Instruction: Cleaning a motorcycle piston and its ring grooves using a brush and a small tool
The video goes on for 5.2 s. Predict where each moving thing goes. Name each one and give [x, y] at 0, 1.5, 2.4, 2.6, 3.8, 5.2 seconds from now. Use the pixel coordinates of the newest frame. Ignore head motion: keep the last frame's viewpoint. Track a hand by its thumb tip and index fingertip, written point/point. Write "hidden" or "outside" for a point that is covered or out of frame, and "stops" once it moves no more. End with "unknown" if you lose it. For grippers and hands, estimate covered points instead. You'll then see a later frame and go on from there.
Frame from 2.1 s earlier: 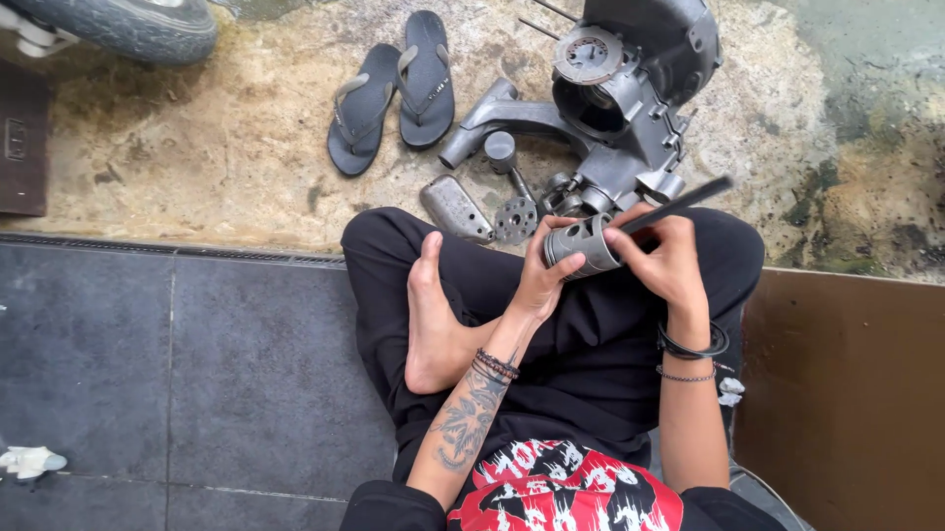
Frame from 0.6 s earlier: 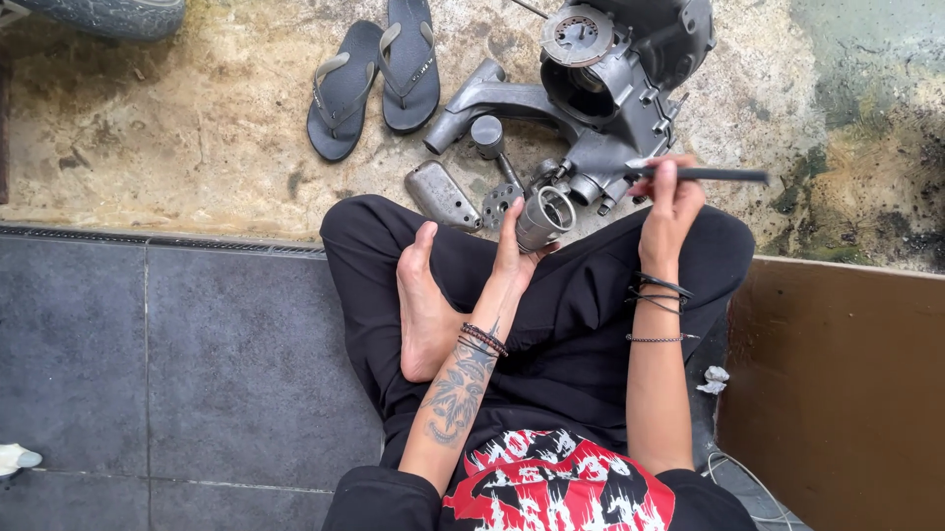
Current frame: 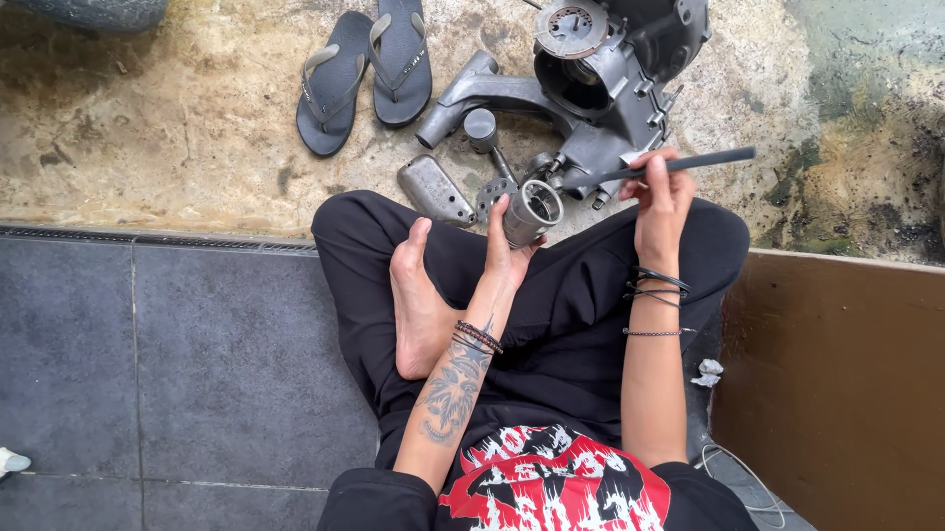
black long-handled brush: [659, 168] [631, 178] [658, 174] [681, 175] [618, 179] [610, 174]
left hand: [508, 194]/[527, 204] [511, 206]/[524, 195] [515, 200]/[528, 197] [522, 205]/[531, 201] [509, 194]/[524, 205] [532, 191]/[539, 203]
right hand: [648, 159]/[628, 168] [635, 164]/[612, 182] [651, 163]/[630, 177] [665, 160]/[642, 170] [622, 166]/[604, 179] [578, 179]/[572, 182]

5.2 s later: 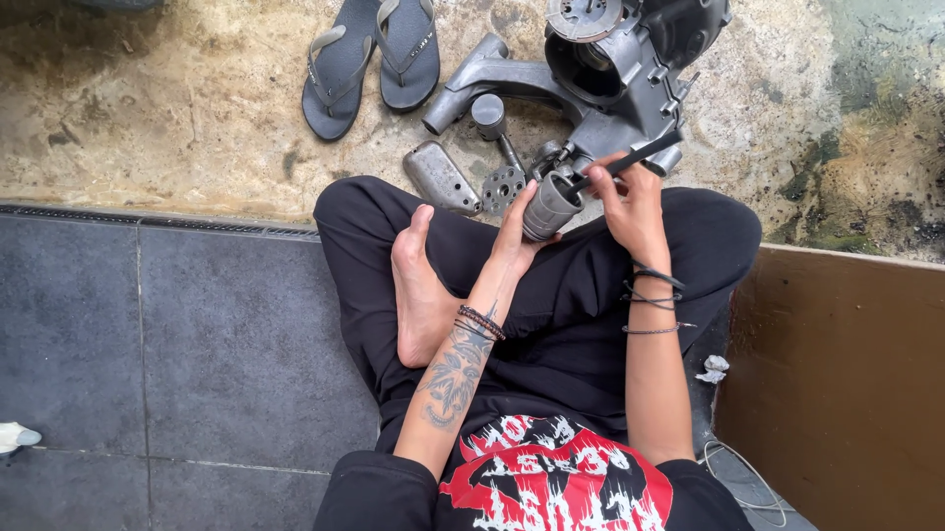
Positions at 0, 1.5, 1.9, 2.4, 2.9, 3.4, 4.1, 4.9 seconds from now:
silver metal piston: [551, 207] [547, 204] [547, 205] [547, 209] [549, 206] [553, 205] [533, 192] [536, 197]
black long-handled brush: [620, 164] [632, 168] [640, 166] [664, 158] [616, 170] [651, 164] [629, 168] [616, 175]
left hand: [540, 180]/[546, 192] [533, 182]/[542, 194] [531, 181]/[542, 197] [530, 183]/[542, 199] [538, 190]/[537, 191] [551, 197]/[536, 184] [529, 194]/[516, 169] [508, 189]/[515, 177]
right hand: [587, 168]/[580, 171] [616, 162]/[604, 164] [629, 159]/[615, 162] [657, 155]/[640, 162] [600, 169]/[595, 176] [642, 153]/[632, 158] [617, 161]/[601, 174] [596, 173]/[588, 178]

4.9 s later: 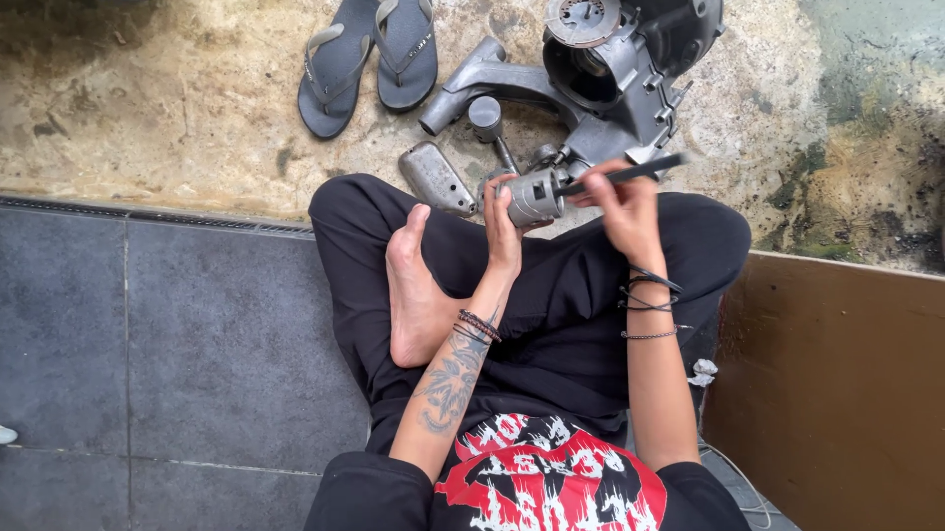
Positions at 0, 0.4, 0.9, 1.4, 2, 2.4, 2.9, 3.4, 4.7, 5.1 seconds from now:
left hand: [506, 189]/[512, 177] [509, 201]/[511, 188] [509, 191]/[519, 183] [522, 199]/[523, 187] [519, 199]/[525, 187] [507, 194]/[512, 184] [509, 192]/[511, 185] [521, 193]/[522, 184] [512, 190]/[524, 183] [512, 191]/[522, 185]
right hand: [593, 174]/[585, 179] [597, 173]/[590, 178] [566, 192]/[561, 187] [604, 167]/[598, 167] [563, 191]/[562, 192] [608, 168]/[600, 175] [581, 180]/[575, 181] [579, 180]/[575, 180] [583, 178]/[576, 179] [607, 167]/[598, 174]

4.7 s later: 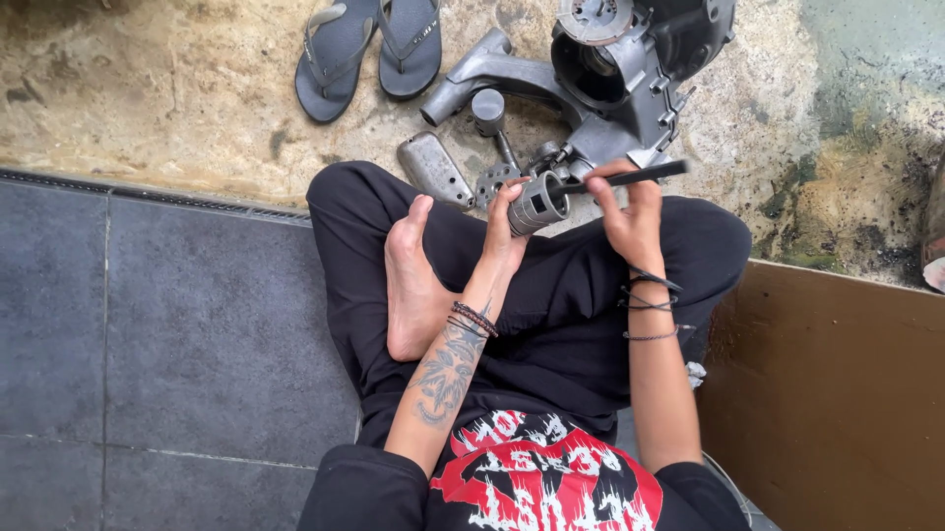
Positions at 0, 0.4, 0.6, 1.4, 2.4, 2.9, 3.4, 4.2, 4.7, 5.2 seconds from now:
silver metal piston: [537, 204] [536, 205] [533, 204] [533, 203] [578, 160] [585, 159] [559, 214] [543, 249] [583, 242] [565, 226]
black long-handled brush: [614, 180] [627, 176] [662, 177] [645, 178] [628, 164] [636, 172] [599, 312] outside [890, 246] [706, 119]
right hand: [593, 178]/[585, 177] [618, 168]/[607, 174] [653, 163]/[635, 173] [624, 165]/[613, 178] [592, 157]/[600, 184] [601, 159]/[606, 186] [564, 265]/[581, 268] outside/[943, 258] outside/[892, 257] [716, 123]/[697, 123]

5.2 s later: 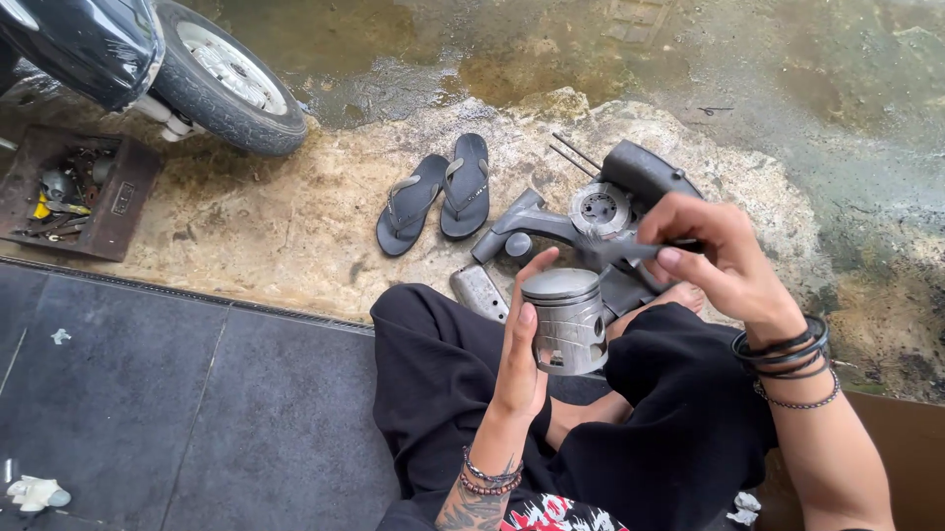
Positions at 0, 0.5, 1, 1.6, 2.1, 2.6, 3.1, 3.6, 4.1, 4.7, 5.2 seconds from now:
silver metal piston: [565, 320] [557, 301] [571, 309] [589, 327] [573, 324] [580, 322] [580, 331] [567, 327] [555, 328] [540, 326] [554, 330]
black long-handled brush: [650, 251] [677, 211] [659, 263] [694, 234] [678, 214] [684, 224] [700, 224] [663, 222] [650, 241] [633, 259] [649, 286]
left hand: [530, 305]/[554, 255] [519, 305]/[554, 243] [569, 330]/[568, 266] [563, 330]/[578, 271] [549, 331]/[562, 271] [556, 327]/[567, 271] [553, 333]/[575, 274] [541, 328]/[564, 273] [561, 347]/[556, 271] [519, 328]/[549, 274] [513, 313]/[564, 282]
right hand: [654, 253]/[647, 253] [628, 245]/[650, 250] [592, 296]/[633, 311] [623, 246]/[662, 276] [619, 221]/[656, 258] [619, 241]/[655, 280] [634, 222]/[668, 265] [611, 220]/[646, 253] [598, 261]/[639, 286] [564, 289]/[613, 309] [602, 289]/[637, 314]

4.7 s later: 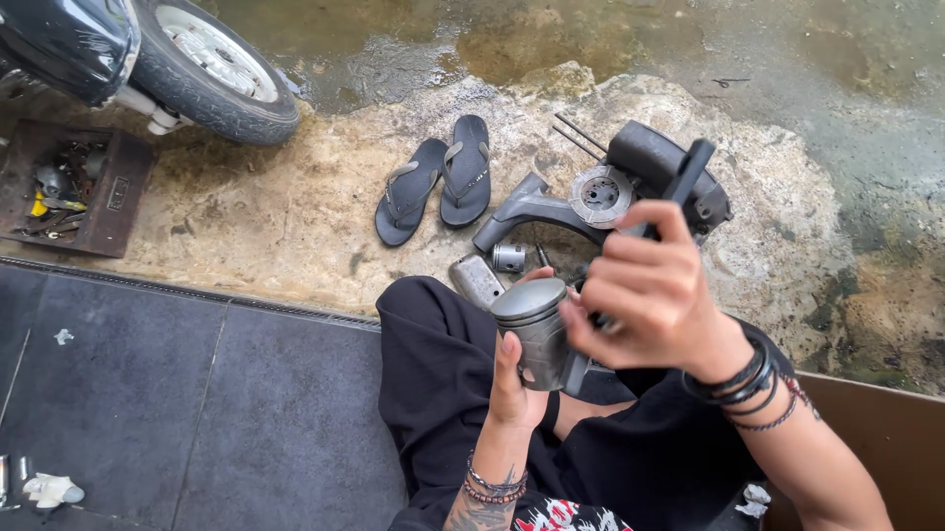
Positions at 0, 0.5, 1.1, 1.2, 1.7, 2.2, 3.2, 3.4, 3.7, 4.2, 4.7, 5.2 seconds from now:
silver metal piston: [536, 333] [553, 332] [568, 321] [561, 327] [559, 310] [545, 336] [545, 352] [545, 357] [559, 361] [539, 347] [540, 317] [541, 315]
black long-handled brush: [635, 265] [654, 291] [686, 224] [716, 191] [662, 237] [725, 182] [727, 249] [710, 232] [704, 282] [651, 257] [658, 218] [637, 268]
left hand: [511, 339]/[546, 275] [509, 315]/[564, 279] [558, 343]/[549, 279] [530, 333]/[548, 283] [517, 308]/[541, 284] [511, 337]/[522, 299] [523, 371]/[533, 321] [511, 382]/[532, 326] [536, 385]/[547, 326] [538, 375]/[514, 310] [557, 354]/[510, 290] [497, 318]/[525, 275]
right hand: [559, 298]/[613, 319] [601, 295]/[640, 320] [621, 223]/[658, 257] [622, 195]/[661, 232] [593, 236]/[628, 265] [651, 177]/[678, 217] [668, 236]/[686, 287] [648, 221]/[678, 260] [631, 287]/[665, 326] [582, 265]/[621, 300] [593, 203]/[625, 241] [601, 339]/[611, 287]

